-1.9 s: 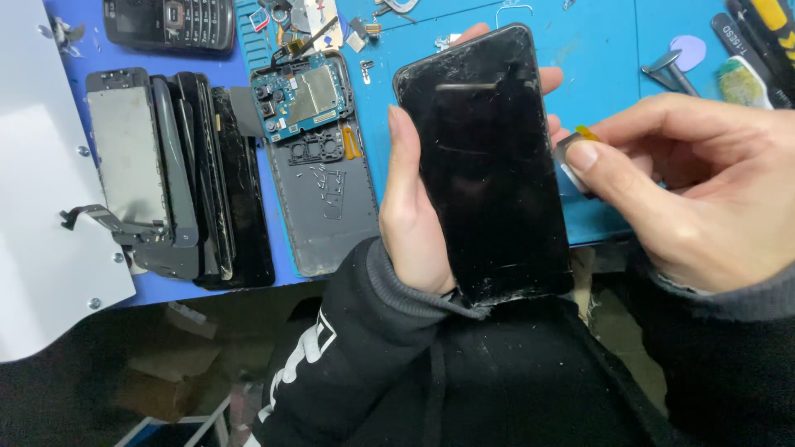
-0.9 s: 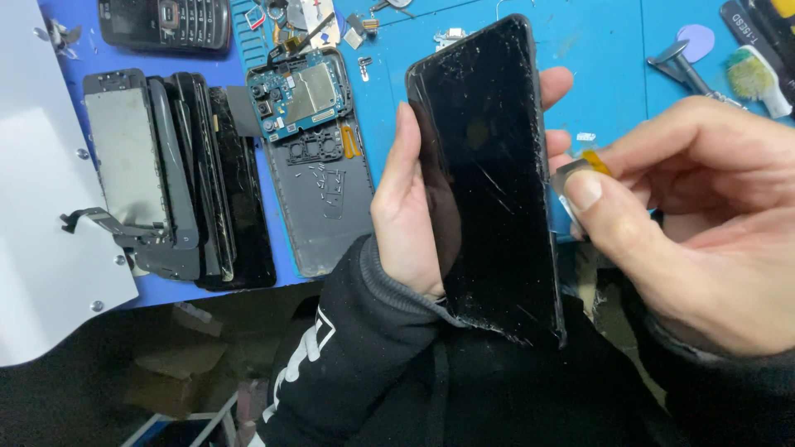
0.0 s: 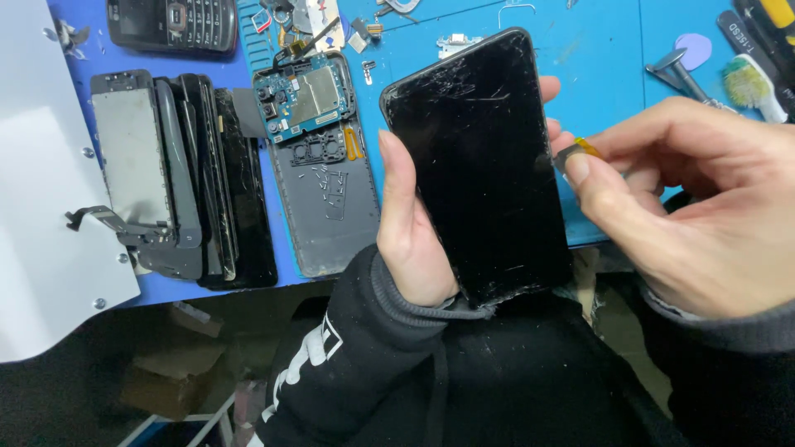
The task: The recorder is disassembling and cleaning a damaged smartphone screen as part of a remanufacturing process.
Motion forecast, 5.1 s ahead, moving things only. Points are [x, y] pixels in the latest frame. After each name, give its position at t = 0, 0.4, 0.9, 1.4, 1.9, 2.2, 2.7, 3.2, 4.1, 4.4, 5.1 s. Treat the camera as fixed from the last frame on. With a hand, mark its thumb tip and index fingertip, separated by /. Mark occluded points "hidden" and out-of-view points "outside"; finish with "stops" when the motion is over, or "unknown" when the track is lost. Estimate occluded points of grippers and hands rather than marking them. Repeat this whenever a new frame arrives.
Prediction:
razor blade with yellow tape: [575, 153] [566, 145] [574, 152] [570, 154] [572, 147] [569, 143] [562, 144] [561, 122] [562, 126] [567, 113] [564, 128]
left hand: [374, 134]/[501, 101] [388, 143]/[499, 112] [375, 137]/[497, 113] [383, 144]/[496, 110] [394, 141]/[500, 113] [394, 141]/[501, 112] [399, 142]/[491, 115] [399, 142]/[490, 111] [405, 145]/[478, 110] [412, 143]/[482, 106] [402, 142]/[479, 105]
right hand: [577, 162]/[581, 148] [571, 148]/[577, 142] [572, 154]/[578, 137] [573, 157]/[576, 145] [573, 157]/[580, 150] [564, 152]/[575, 148] [556, 157]/[567, 153] [554, 130]/[567, 129] [555, 136]/[566, 132] [564, 117]/[575, 117] [555, 143]/[564, 136]

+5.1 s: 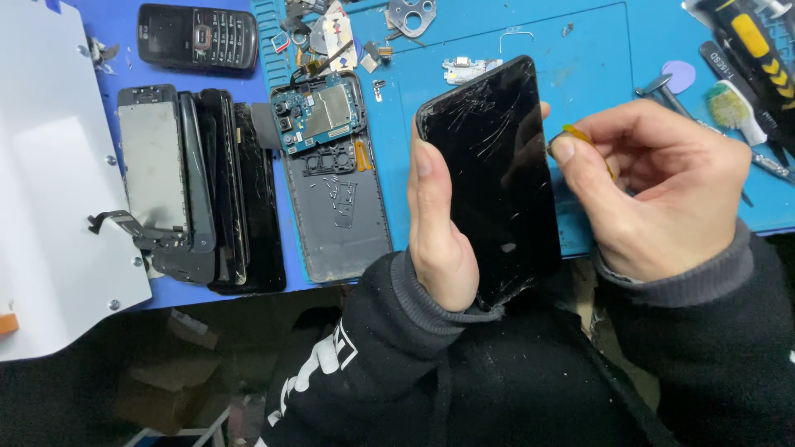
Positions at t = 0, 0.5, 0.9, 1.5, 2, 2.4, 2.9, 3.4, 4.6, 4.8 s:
razor blade with yellow tape: [568, 135] [574, 118] [572, 124] [567, 148] [572, 150] [572, 147] [639, 124] [633, 114] stops
translucent blue plastic pry sheet: hidden hidden hidden hidden hidden hidden [582, 192] [590, 188] [568, 191] [558, 196]
left hand: [418, 145]/[489, 112] [428, 141]/[498, 115] [429, 143]/[498, 113] [424, 146]/[495, 114] [431, 140]/[501, 118] [423, 136]/[497, 114] [404, 122]/[505, 105] [407, 127]/[511, 110] [401, 137]/[469, 92] [389, 130]/[453, 88]
right hand: [559, 148]/[568, 142] [566, 122]/[574, 122] [566, 128]/[573, 123] [566, 159]/[572, 150] [569, 162]/[571, 154] [570, 161]/[570, 149] [649, 127]/[656, 120] [666, 168]/[681, 130] [578, 180]/[565, 179] [570, 193]/[570, 199]

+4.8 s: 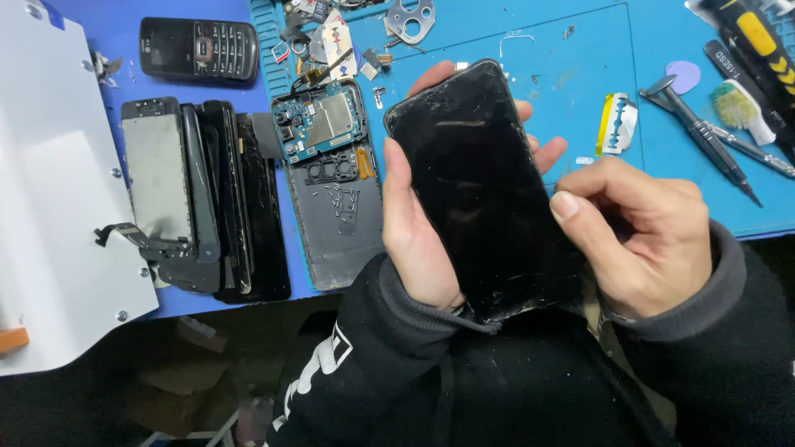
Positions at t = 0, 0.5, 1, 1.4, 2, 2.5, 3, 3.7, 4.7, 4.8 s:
cracked black smartphone: [483, 195] [488, 195] [496, 204] [496, 205] [496, 189] [493, 207] [496, 199] [493, 185] stops
translucent blue plastic pry sheet: [554, 201] [568, 197] [574, 220] [575, 223] [606, 185] [592, 187] [592, 188] [604, 177] [583, 185] [585, 185]
left hand: [381, 139]/[445, 96] [389, 145]/[460, 103] [404, 128]/[477, 98] [406, 127]/[483, 96] [407, 140]/[479, 92] [404, 135]/[475, 66] [410, 124]/[483, 61] [406, 126]/[473, 82] [416, 135]/[479, 91] [412, 136]/[476, 86]
right hand: [565, 198]/[566, 204] [582, 183]/[565, 181] [598, 210]/[592, 214] [596, 212]/[589, 204] [573, 170]/[587, 143] [549, 169]/[556, 152] [548, 165]/[564, 147] [560, 153]/[568, 151] [550, 167]/[567, 157] [552, 161]/[567, 155]

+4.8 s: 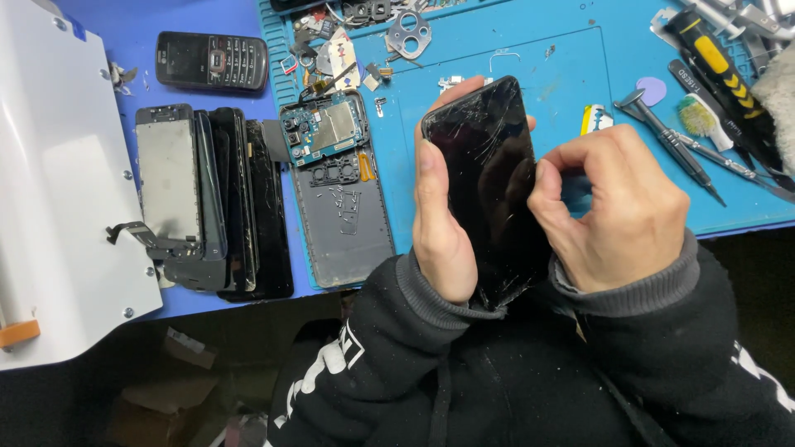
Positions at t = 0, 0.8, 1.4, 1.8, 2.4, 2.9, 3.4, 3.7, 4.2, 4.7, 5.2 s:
translucent blue plastic pry sheet: [575, 190] [556, 188] [569, 190] [570, 190] [579, 189] [568, 183] [593, 194] [569, 193] [578, 193] [567, 190] [572, 186]
left hand: [419, 145]/[475, 103] [392, 139]/[457, 103] [421, 148]/[477, 102] [418, 144]/[475, 98] [419, 146]/[477, 100] [392, 142]/[454, 94] [408, 145]/[469, 107] [415, 147]/[474, 112] [414, 144]/[475, 109] [395, 141]/[462, 97] [392, 133]/[458, 100]
right hand: [544, 171]/[558, 165] [577, 168]/[582, 150] [541, 176]/[557, 165] [538, 177]/[561, 165] [546, 173]/[569, 172] [619, 145]/[632, 123] [546, 171]/[555, 166] [538, 177]/[555, 175] [544, 176]/[559, 166] [594, 135]/[606, 140] [566, 128]/[581, 122]

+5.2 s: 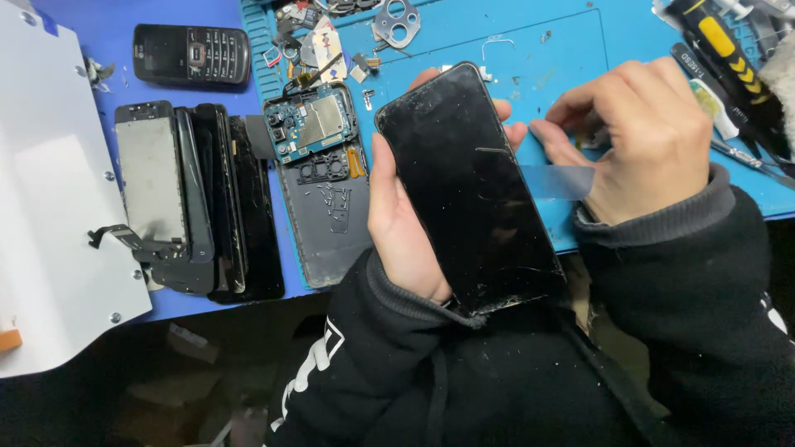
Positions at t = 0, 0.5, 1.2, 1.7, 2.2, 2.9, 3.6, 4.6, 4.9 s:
cracked black smartphone: [468, 190] [471, 186] [462, 187] [460, 199] [467, 198] [469, 182] [472, 172] [492, 178] [480, 181]
translucent blue plastic pry sheet: [556, 183] [559, 186] [552, 178] [548, 189] [556, 188] [551, 166] [549, 168] [565, 140] [552, 140]
thin dark metal pry tool: hidden hidden hidden [747, 116] [754, 172] [677, 197] [619, 206] [593, 197] [583, 195]
left hand: [370, 132]/[437, 96] [373, 132]/[439, 95] [370, 135]/[438, 81] [371, 141]/[437, 91] [371, 140]/[443, 97] [367, 143]/[431, 95] [369, 137]/[432, 88] [383, 123]/[433, 42] [378, 124]/[438, 52]
right hand: [551, 122]/[566, 115] [654, 108]/[638, 93] [756, 139]/[751, 122] [772, 146]/[771, 128] [714, 185]/[723, 155] [599, 152]/[640, 151] [554, 170]/[585, 165] [549, 175]/[573, 156] [544, 171]/[564, 153]

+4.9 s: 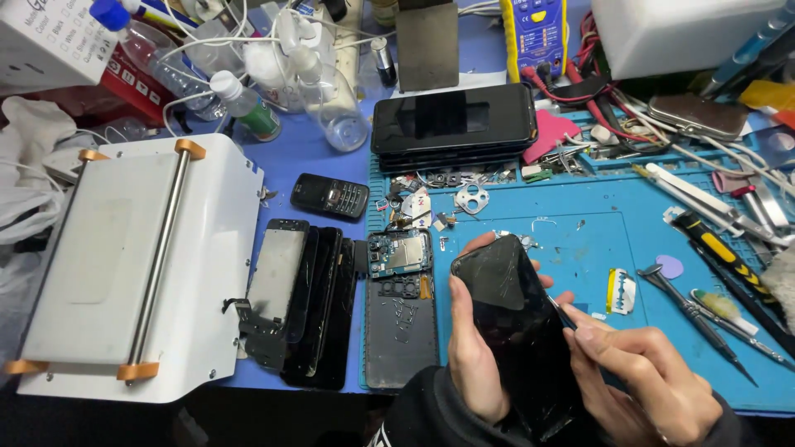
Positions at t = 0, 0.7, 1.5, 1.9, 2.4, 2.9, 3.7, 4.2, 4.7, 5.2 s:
translucent blue plastic pry sheet: [576, 312] [577, 317] [579, 324] [587, 330] [586, 331] [583, 329] [572, 333] stops
thin dark metal pry tool: [609, 363] [628, 373] [656, 356] [663, 348] [690, 355] [699, 364] [642, 378] [630, 370] [629, 377] [646, 376]
left hand: [448, 278]/[494, 238] [442, 277]/[496, 243] [441, 278]/[492, 240] [449, 282]/[498, 245] [444, 280]/[496, 243] [442, 281]/[492, 245] [440, 279]/[492, 257] [446, 278]/[496, 257] [446, 280]/[497, 257] [439, 275]/[490, 256]
right hand: [575, 336]/[588, 323] [581, 332]/[603, 332] [606, 314]/[631, 323] [616, 308]/[640, 306] [624, 326]/[663, 323] [629, 334]/[681, 336] [581, 338]/[602, 331] [577, 335]/[591, 326] [581, 339]/[594, 330] [591, 341]/[616, 330]

